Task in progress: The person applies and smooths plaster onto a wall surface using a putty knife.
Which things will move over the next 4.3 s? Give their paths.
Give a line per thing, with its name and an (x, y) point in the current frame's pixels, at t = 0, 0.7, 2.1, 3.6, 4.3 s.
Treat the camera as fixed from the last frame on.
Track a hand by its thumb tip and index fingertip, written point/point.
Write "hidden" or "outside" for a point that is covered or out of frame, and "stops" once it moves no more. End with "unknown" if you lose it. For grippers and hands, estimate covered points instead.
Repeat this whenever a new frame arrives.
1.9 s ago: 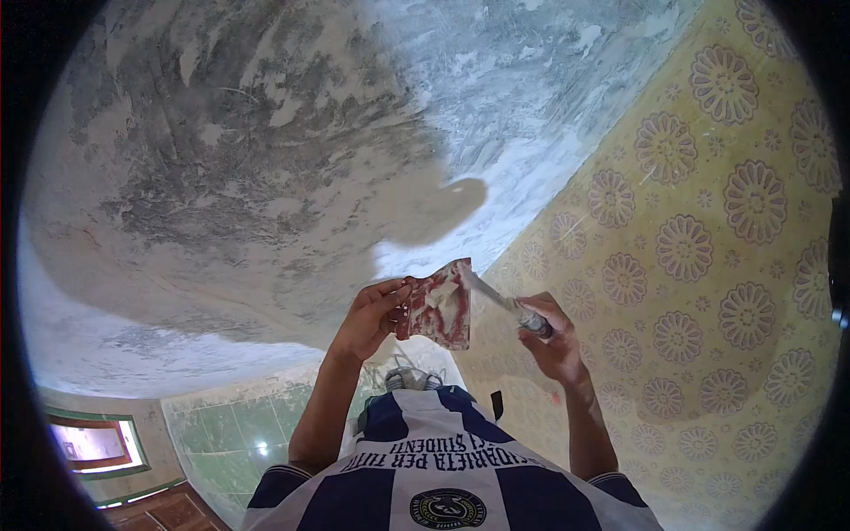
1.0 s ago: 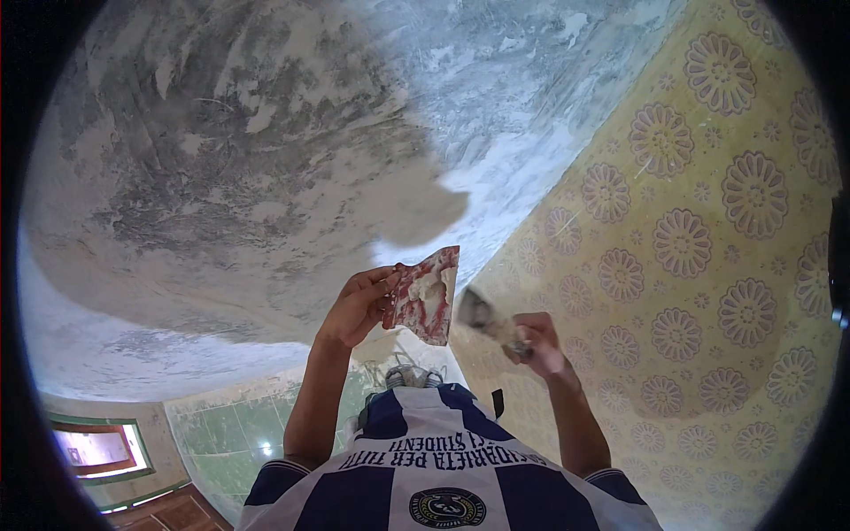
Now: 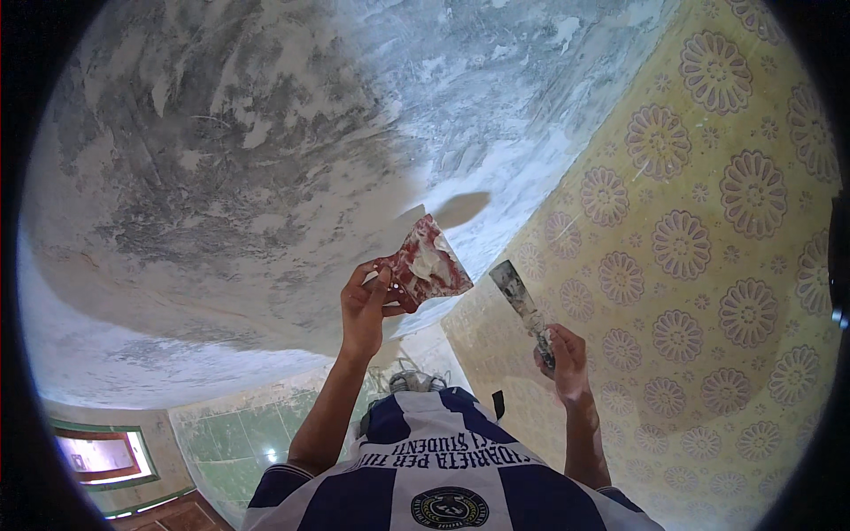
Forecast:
wide red plastic scraper: (422, 268) (428, 282) (393, 293) (408, 295) (410, 292)
narrow metal putty knife: (527, 311) (488, 302) (647, 66) (615, 75) (625, 67)
left hand: (385, 272)/(390, 264) (396, 284)/(401, 277) (360, 298)/(364, 293) (376, 302)/(379, 295) (377, 301)/(382, 294)
right hand: (548, 332)/(534, 338) (510, 321)/(495, 329) (635, 108)/(655, 85) (598, 114)/(625, 88) (607, 111)/(636, 85)

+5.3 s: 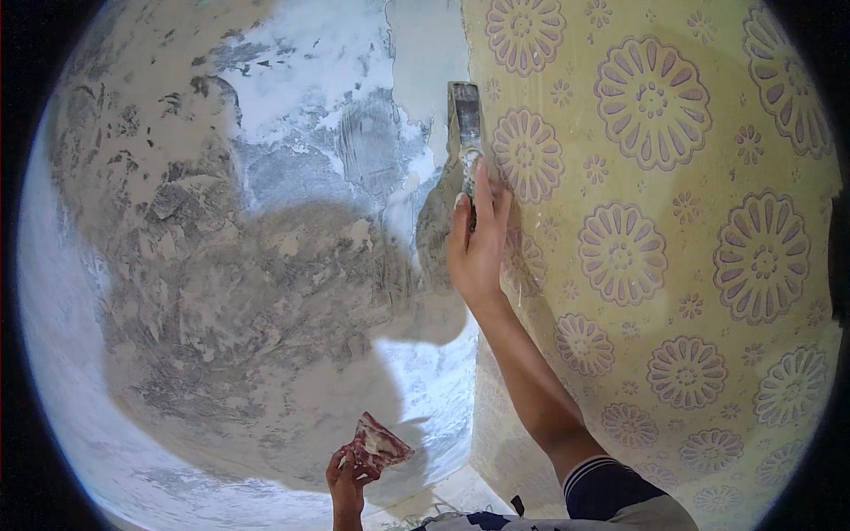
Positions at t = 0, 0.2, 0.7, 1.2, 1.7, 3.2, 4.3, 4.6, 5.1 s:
narrow metal putty knife: (470, 151) (467, 181) (469, 149) (471, 180) (473, 233) (476, 214) (466, 229) (459, 179) (464, 181)
right hand: (465, 203)/(487, 162) (463, 232)/(481, 192) (468, 200)/(486, 158) (470, 237)/(485, 197) (469, 277)/(484, 239) (473, 263)/(486, 227) (467, 273)/(478, 236) (462, 230)/(474, 189) (465, 233)/(476, 193)

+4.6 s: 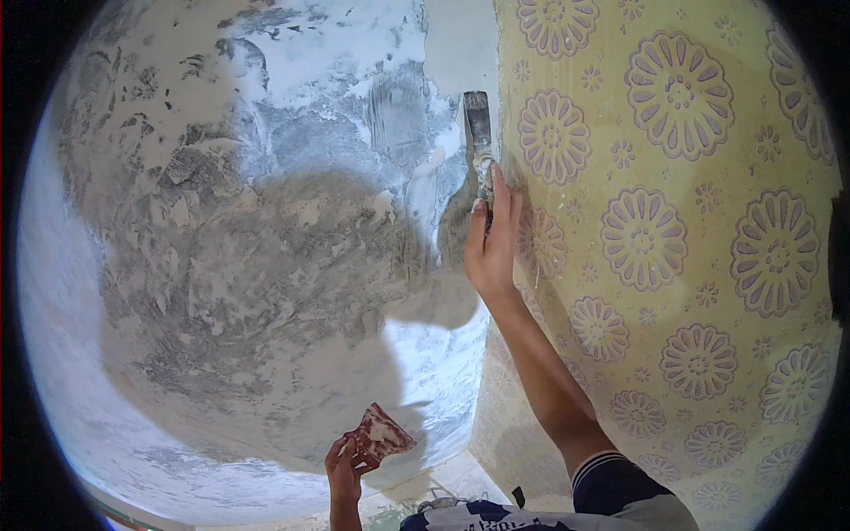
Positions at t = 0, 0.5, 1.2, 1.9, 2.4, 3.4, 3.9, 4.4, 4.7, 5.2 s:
narrow metal putty knife: (483, 157) (488, 159) (474, 154) (477, 167) (483, 159) (491, 210) (462, 231) (472, 211) (489, 178) (485, 237)
right hand: (484, 208)/(498, 167) (487, 212)/(500, 172) (474, 207)/(488, 168) (479, 217)/(494, 179) (484, 212)/(498, 172) (489, 258)/(501, 222) (462, 278)/(475, 241) (473, 260)/(485, 225) (485, 229)/(501, 193) (483, 276)/(494, 245)

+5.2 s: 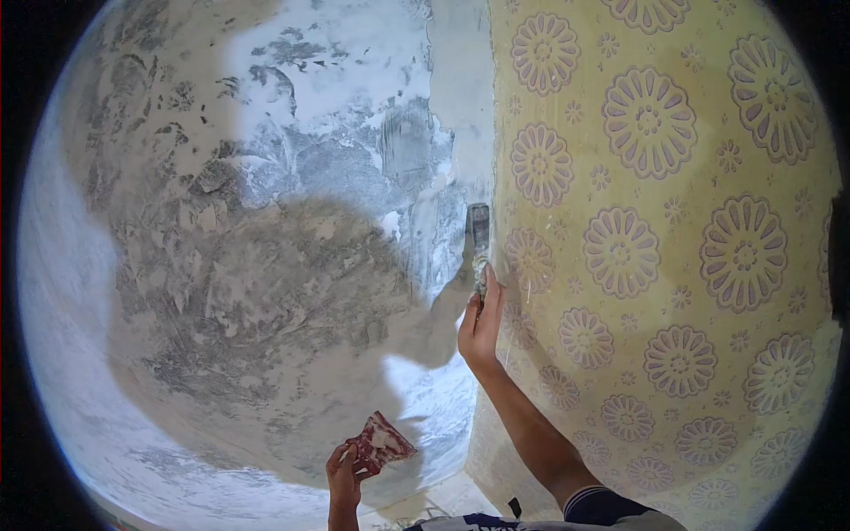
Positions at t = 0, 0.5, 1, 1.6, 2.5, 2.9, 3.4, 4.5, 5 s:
wide red plastic scraper: (380, 442) (377, 446) (374, 446) (375, 445) (376, 440) (362, 438) (358, 436) (362, 437) (376, 418)
narrow metal putty knife: (481, 256) (483, 193) (492, 161) (487, 227) (490, 174) (481, 201) (478, 260) (470, 248) (465, 440)
left hand: (351, 447)/(355, 444) (349, 451)/(352, 447) (346, 451)/(349, 446) (347, 450)/(351, 445) (347, 445)/(351, 441) (334, 441)/(338, 439) (329, 439)/(334, 437) (334, 434)/(341, 431) (347, 418)/(354, 413)
right hand: (478, 292)/(489, 263) (483, 239)/(494, 207) (486, 210)/(503, 175) (484, 276)/(496, 242) (493, 222)/(502, 189) (480, 253)/(493, 220) (474, 298)/(485, 269) (468, 295)/(478, 267) (485, 457)/(472, 450)

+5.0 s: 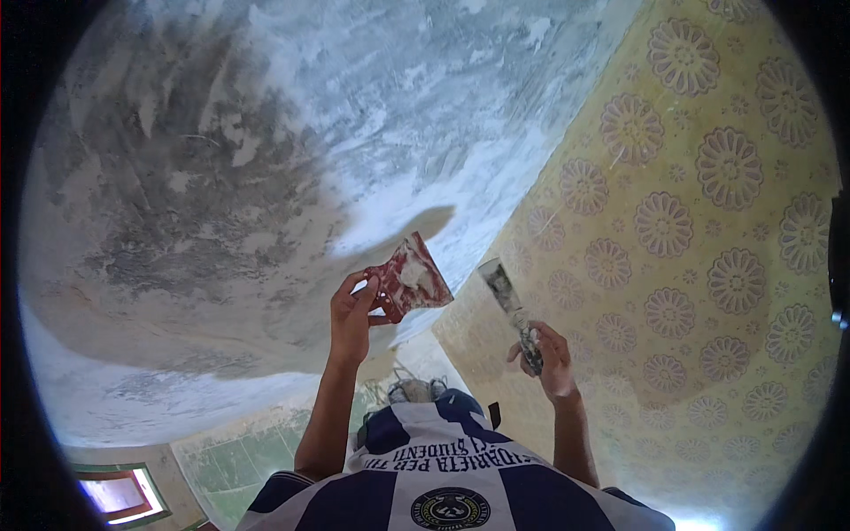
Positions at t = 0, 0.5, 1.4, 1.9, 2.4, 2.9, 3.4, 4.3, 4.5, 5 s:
wide red plastic scraper: (409, 279) (421, 309) (400, 313) (418, 319) (411, 329) (408, 295) (420, 321) (400, 315) (402, 301) (401, 296)
narrow metal putty knife: (513, 309) (481, 333) (505, 324) (495, 333) (487, 336) (495, 343) (496, 321) (497, 338) (499, 329) (466, 320)
left hand: (373, 280)/(379, 273) (387, 298)/(393, 293) (365, 302)/(376, 296) (384, 304)/(394, 300) (381, 308)/(395, 305) (372, 299)/(377, 294) (387, 308)/(393, 303) (367, 301)/(379, 298) (365, 297)/(374, 293) (368, 298)/(371, 291)
right hand: (536, 332)/(518, 322) (498, 354)/(495, 331) (514, 348)/(510, 327) (503, 359)/(503, 329) (500, 354)/(497, 331) (524, 359)/(502, 354) (518, 344)/(498, 337) (508, 361)/(506, 340) (521, 356)/(508, 343) (489, 352)/(486, 325)

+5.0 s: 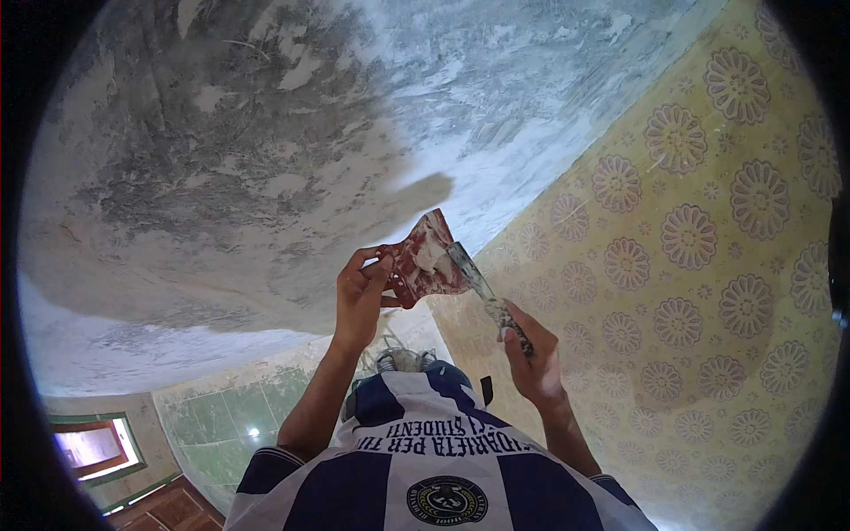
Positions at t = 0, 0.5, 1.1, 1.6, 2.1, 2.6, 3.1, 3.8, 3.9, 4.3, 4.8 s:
wide red plastic scraper: (424, 262) (425, 263) (411, 261) (418, 266) (410, 284) (407, 291) (405, 265) (419, 280) (421, 286) (424, 279) (412, 278)
narrow metal putty knife: (489, 296) (472, 298) (462, 293) (457, 304) (481, 315) (478, 320) (505, 303) (487, 305) (486, 300) (505, 278) (648, 170)
left hand: (389, 259)/(392, 252) (385, 264)/(388, 257) (371, 262)/(377, 253) (375, 263)/(383, 255) (381, 265)/(398, 263) (379, 268)/(393, 264) (363, 261)/(372, 254) (385, 282)/(387, 268) (387, 285)/(389, 273) (388, 277)/(391, 267) (378, 275)/(383, 271)
right hand: (508, 332)/(508, 304) (482, 328)/(485, 300) (476, 325)/(477, 295) (473, 333)/(473, 305) (508, 330)/(486, 316) (510, 326)/(485, 323) (534, 326)/(516, 318) (514, 322)/(497, 317) (516, 318)/(497, 314) (540, 303)/(509, 289) (657, 211)/(631, 186)

